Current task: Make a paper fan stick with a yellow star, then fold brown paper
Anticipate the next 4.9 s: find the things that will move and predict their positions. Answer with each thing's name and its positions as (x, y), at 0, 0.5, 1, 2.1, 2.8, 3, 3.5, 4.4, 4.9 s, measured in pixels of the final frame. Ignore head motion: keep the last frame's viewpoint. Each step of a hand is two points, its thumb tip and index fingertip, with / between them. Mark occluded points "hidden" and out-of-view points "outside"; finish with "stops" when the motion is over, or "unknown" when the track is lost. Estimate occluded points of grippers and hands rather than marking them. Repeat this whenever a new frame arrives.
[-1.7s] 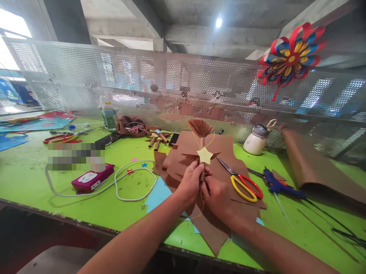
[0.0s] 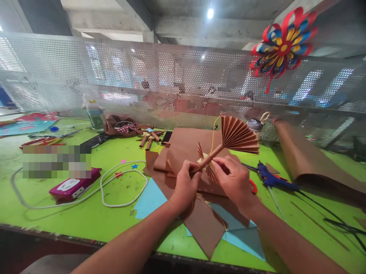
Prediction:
brown paper fan stick with yellow star: (213, 155) (215, 156) (215, 157) (214, 155) (217, 158) (218, 159) (217, 159) stops
right hand: (216, 164)/(212, 163) (216, 165)/(214, 166) (217, 165)/(215, 167) (218, 163)/(217, 158) (218, 166)/(217, 166) stops

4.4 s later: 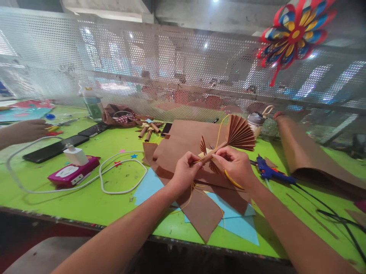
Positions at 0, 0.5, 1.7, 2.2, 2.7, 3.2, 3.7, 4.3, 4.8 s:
brown paper fan stick with yellow star: (214, 151) (215, 153) (206, 141) (208, 143) (193, 148) (188, 142) (181, 140) stops
left hand: (204, 163)/(199, 163) (206, 164)/(201, 164) (200, 157)/(200, 161) (203, 161)/(209, 165) (202, 161)/(207, 159) (194, 152)/(200, 154) (187, 148)/(191, 151) (186, 146)/(188, 148) (184, 146)/(190, 147)
right hand: (215, 156)/(216, 158) (217, 155)/(217, 157) (208, 156)/(207, 161) (202, 159)/(198, 159) (200, 161)/(199, 166) (197, 175)/(193, 178) (204, 172)/(201, 170) (190, 175)/(194, 173) (187, 178)/(187, 186)

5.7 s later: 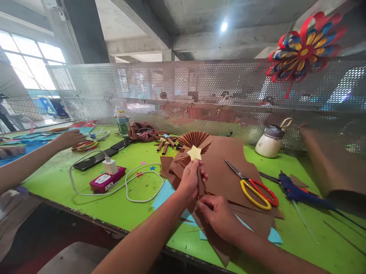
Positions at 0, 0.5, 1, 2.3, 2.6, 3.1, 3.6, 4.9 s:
brown paper fan stick with yellow star: (194, 153) (190, 151) (191, 150) (193, 151) (193, 150) (203, 153) (204, 152) (218, 167)
left hand: (199, 159)/(202, 164) (194, 156)/(200, 160) (195, 156)/(202, 159) (199, 157)/(200, 163) (198, 157)/(200, 162) (206, 161)/(207, 167) (206, 160)/(207, 165) (220, 169)/(216, 183)
right hand: (198, 203)/(201, 215) (214, 187)/(214, 192) (207, 189)/(207, 197) (199, 210)/(206, 223) (198, 210)/(205, 223) (208, 191)/(207, 199) (208, 199)/(212, 207) (237, 156)/(235, 159)

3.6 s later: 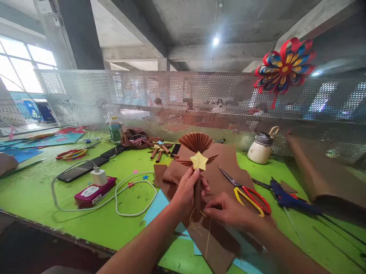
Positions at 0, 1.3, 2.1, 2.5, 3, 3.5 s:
brown paper fan stick with yellow star: (198, 161) (218, 175) (216, 173) (216, 174) (214, 173) (207, 173)
left hand: (200, 170)/(201, 174) (214, 179)/(211, 193) (210, 174)/(209, 192) (209, 174)/(210, 192) (208, 174)/(210, 191) (204, 173)/(207, 187)
right hand: (203, 210)/(207, 219) (231, 165)/(228, 168) (218, 175)/(221, 168) (216, 175)/(215, 176) (216, 178)/(212, 176) (216, 177)/(213, 179)

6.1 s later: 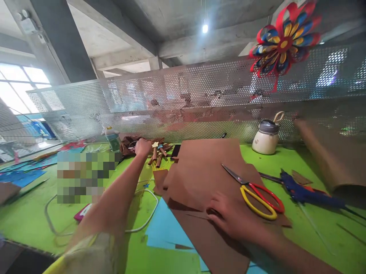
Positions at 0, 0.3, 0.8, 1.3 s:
right hand: (212, 216)/(210, 216) (213, 201)/(214, 203) (233, 176)/(220, 180) (225, 179)/(210, 183)

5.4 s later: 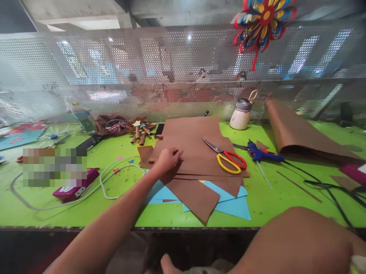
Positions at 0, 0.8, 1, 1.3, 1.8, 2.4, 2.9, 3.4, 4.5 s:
long brown paper strip: (193, 196) (193, 196) (193, 196) (193, 196) (193, 196) (193, 196) (193, 196) (187, 191) (180, 192)
left hand: (183, 152)/(180, 158) (180, 150)/(179, 157) (181, 151)/(180, 157) (175, 146)/(175, 151) (179, 157)/(179, 154) (166, 149)/(170, 146) (146, 140)/(145, 137) (143, 154)/(142, 155) (143, 156)/(141, 154)

